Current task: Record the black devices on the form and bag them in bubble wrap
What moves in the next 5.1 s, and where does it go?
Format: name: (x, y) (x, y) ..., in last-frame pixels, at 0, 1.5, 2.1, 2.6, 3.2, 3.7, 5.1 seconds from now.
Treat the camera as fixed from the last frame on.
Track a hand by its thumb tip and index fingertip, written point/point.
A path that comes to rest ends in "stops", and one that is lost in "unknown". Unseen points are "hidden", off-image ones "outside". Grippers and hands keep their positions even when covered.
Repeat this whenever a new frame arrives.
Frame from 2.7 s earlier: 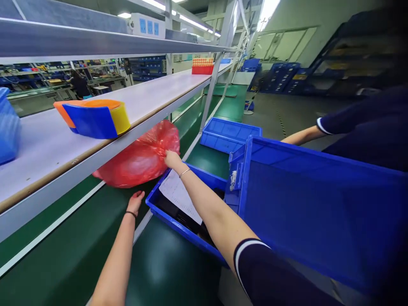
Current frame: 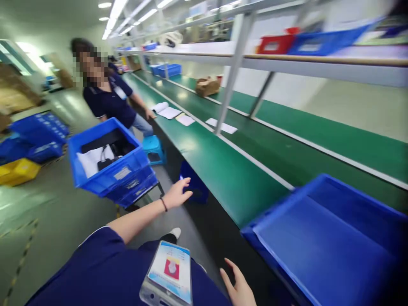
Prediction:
blue bin of black devices: (105, 155) (103, 139) (102, 137) (119, 128) (173, 136) (191, 146) (190, 137)
left hand: (190, 194)/(191, 181) (86, 157)/(82, 158) (82, 158)/(75, 155) (93, 140)/(88, 134) (155, 133)/(159, 126) (171, 143)/(175, 135) (167, 150)/(162, 144)
right hand: (232, 271)/(229, 261) (127, 134)/(127, 129) (127, 133)/(124, 127) (142, 125)/(141, 119) (200, 143)/(204, 134) (209, 157)/(216, 147) (196, 153)/(206, 150)

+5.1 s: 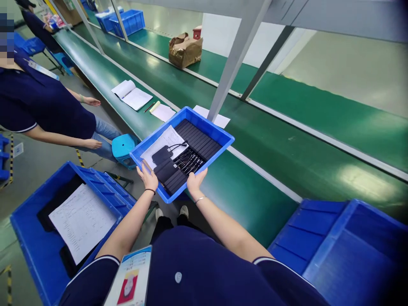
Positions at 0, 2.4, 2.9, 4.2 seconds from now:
cart with stacked blue bins: (76, 221) (63, 247) (65, 247) (66, 184)
black device with cable: (162, 156) (162, 156) (162, 157) (230, 165)
left hand: (152, 173)/(143, 165) (99, 248)/(102, 236) (110, 242)/(102, 228) (167, 140)/(173, 136)
right hand: (192, 174)/(205, 166) (192, 174)/(204, 165) (190, 159)/(191, 150) (243, 182)/(239, 185)

